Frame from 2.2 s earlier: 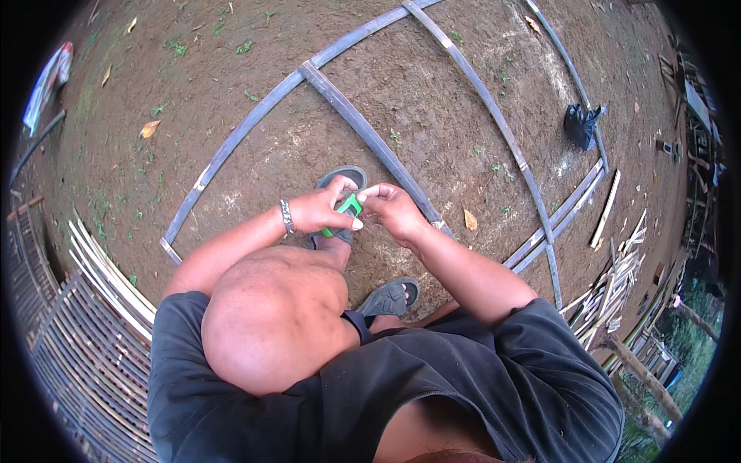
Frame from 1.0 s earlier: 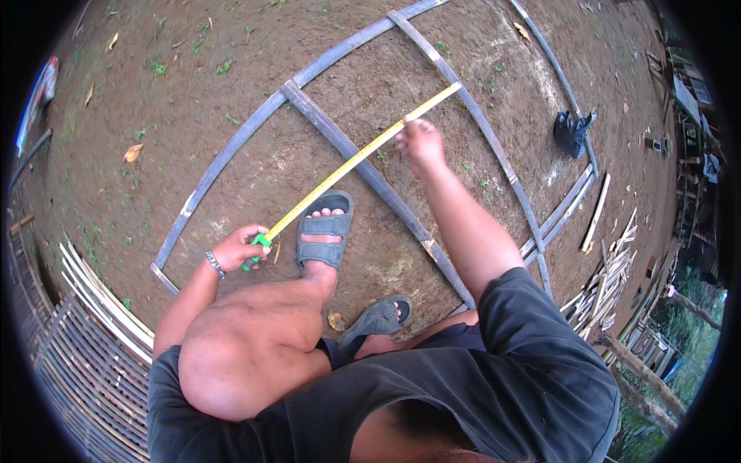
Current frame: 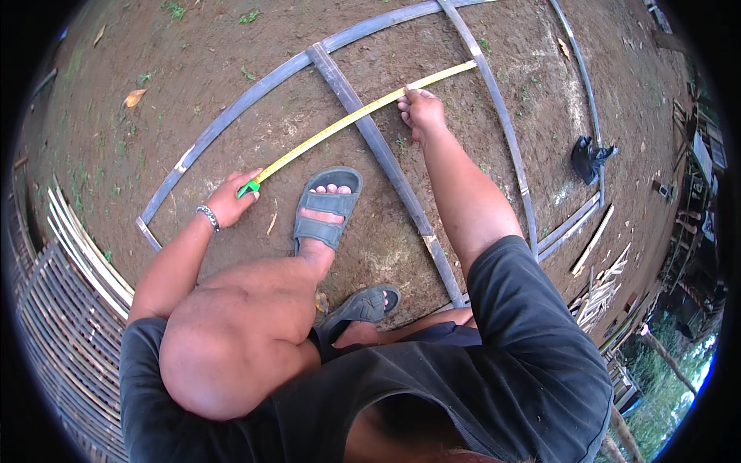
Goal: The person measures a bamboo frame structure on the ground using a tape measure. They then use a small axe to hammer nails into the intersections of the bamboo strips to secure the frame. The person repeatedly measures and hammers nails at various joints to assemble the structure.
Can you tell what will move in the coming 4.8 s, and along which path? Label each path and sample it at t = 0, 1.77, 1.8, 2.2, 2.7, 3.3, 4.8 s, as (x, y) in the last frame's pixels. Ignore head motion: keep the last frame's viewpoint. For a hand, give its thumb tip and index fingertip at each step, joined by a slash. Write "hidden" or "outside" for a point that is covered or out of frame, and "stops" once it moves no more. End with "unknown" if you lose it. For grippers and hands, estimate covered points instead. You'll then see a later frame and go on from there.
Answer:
right hand: (405, 87)/(405, 92) (379, 180)/(388, 156) stops

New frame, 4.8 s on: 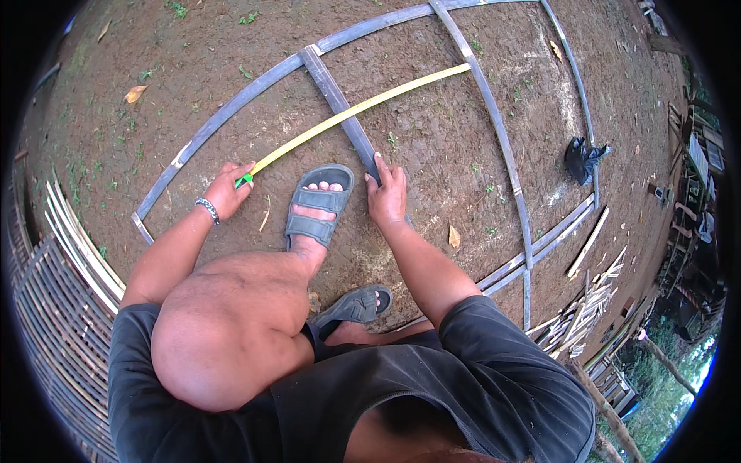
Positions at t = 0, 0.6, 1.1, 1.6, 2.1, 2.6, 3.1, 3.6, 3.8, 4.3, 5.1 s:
green tape measure: (243, 181) (241, 179) (225, 152) (220, 147) (219, 148) (221, 146) (218, 142) stops
left hand: (249, 186)/(252, 165) (247, 184)/(251, 161) (230, 156)/(233, 135) (226, 151)/(229, 130) (224, 153)/(227, 132) (226, 150)/(229, 130) (222, 146)/(227, 126) stops

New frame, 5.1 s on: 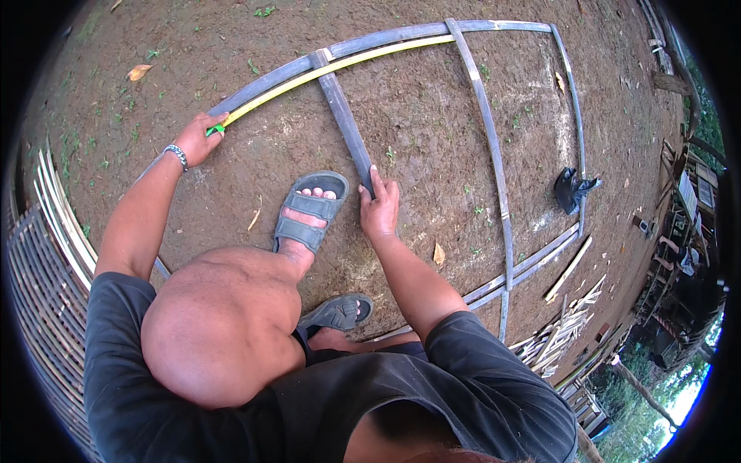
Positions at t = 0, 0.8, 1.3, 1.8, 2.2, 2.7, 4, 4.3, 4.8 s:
green tape measure: (215, 130) (216, 130) (216, 130) (218, 130) (210, 144) (211, 215) (236, 174) (224, 156) (238, 168)
short gray bamboo strip: (369, 182) (368, 183) (369, 182) (370, 182) (367, 181) (367, 210) (359, 181) stops
left hand: (218, 135)/(226, 113) (219, 134)/(226, 114) (220, 134)/(226, 114) (219, 134)/(226, 115) (214, 149)/(221, 127) (253, 241)/(260, 227) (242, 187)/(229, 153) (238, 169)/(218, 140) (304, 86)/(292, 64)

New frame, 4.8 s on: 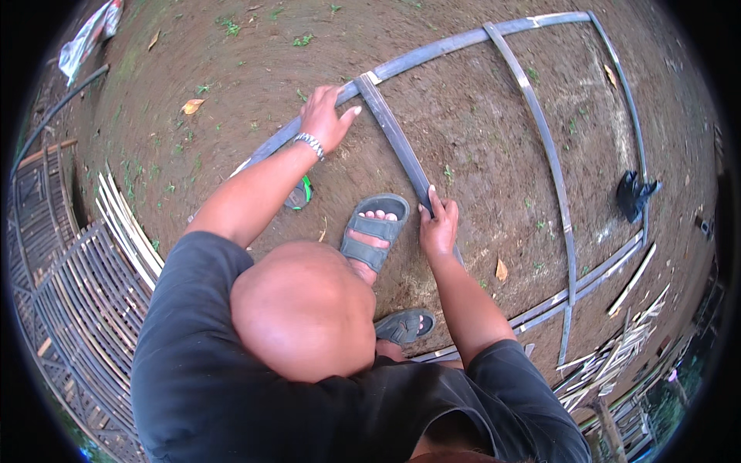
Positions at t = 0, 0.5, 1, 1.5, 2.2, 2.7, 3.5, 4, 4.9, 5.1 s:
short gray bamboo strip: (424, 193) (424, 198) (425, 200) (427, 211) stops
black plastic bag: (633, 197) (633, 197) (633, 197) (633, 197) (633, 197) (633, 197) (639, 194) (540, 98) (472, 89) (484, 95)
left hand: (356, 112)/(340, 90) (367, 98)/(356, 85) (366, 99)/(355, 84) (365, 98)/(351, 79) (408, 171)/(418, 130) (437, 141)/(423, 111) (437, 143)/(423, 116) (443, 147)/(427, 118) (442, 144)/(425, 116) (439, 142)/(424, 116)
right hand: (423, 210)/(430, 189) (424, 216)/(431, 195) (422, 216)/(429, 195) (427, 203)/(452, 175) (419, 201)/(452, 171) (423, 195)/(458, 167) (662, 196)/(654, 201) (575, 106)/(565, 100) (486, 93)/(483, 94) (503, 99)/(501, 99)

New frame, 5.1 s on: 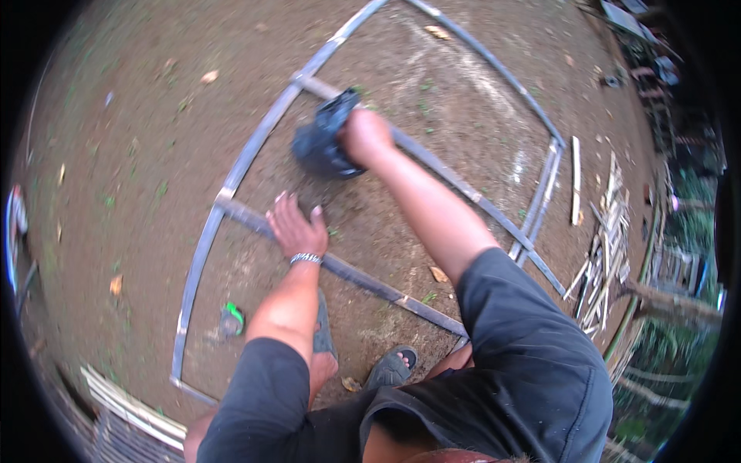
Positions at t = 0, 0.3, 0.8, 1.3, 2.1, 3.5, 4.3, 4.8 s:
small wooden-handled axe: (514, 325) (514, 325) (514, 325) (514, 325) (508, 332) (505, 284) (513, 231) (357, 200)
small metal nails: hidden (364, 151) (315, 210) hidden hidden hidden hidden hidden
left hand: (316, 209)/(291, 195) (317, 209)/(295, 198) (310, 211)/(304, 207) (299, 207)/(291, 209) (290, 204)/(280, 208) (308, 208)/(301, 206) (319, 211)/(312, 207) (308, 218)/(303, 216)
right hand: (345, 133)/(346, 133) (362, 156)/(365, 145) (320, 211)/(324, 203) (341, 286)/(338, 271) (498, 331)/(511, 328) (498, 297)/(506, 295) (503, 248)/(509, 249) (376, 230)/(377, 214)

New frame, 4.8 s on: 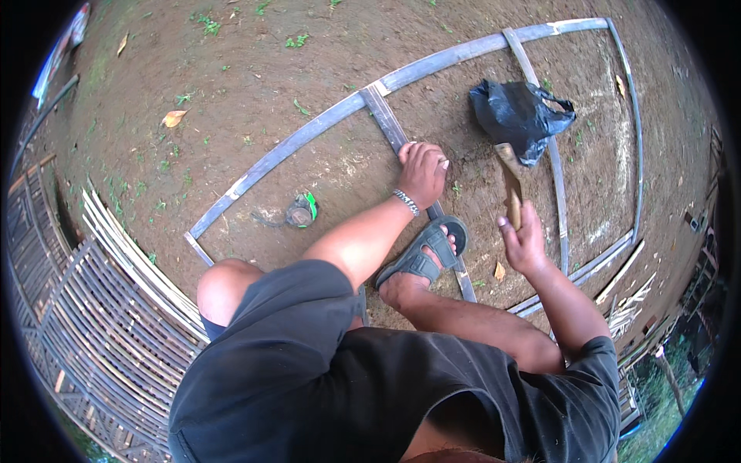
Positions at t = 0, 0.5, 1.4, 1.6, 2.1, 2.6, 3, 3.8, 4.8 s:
small wooden-handled axe: (512, 188) (450, 149) (416, 135) (417, 130) (392, 122) (388, 121) (392, 118) (390, 118) (396, 120)
left hand: (442, 159)/(439, 154) (377, 97)/(373, 95) (378, 96)/(373, 93) (378, 96)/(374, 94) (377, 98)/(375, 94) (379, 98)/(376, 94) (378, 97)/(376, 96) (379, 98)/(378, 97) (385, 101)/(338, 67)
right hand: (501, 217)/(509, 204) (448, 176)/(456, 165) (438, 180)/(444, 147) (437, 178)/(445, 141) (431, 164)/(433, 132) (431, 158)/(431, 128) stops

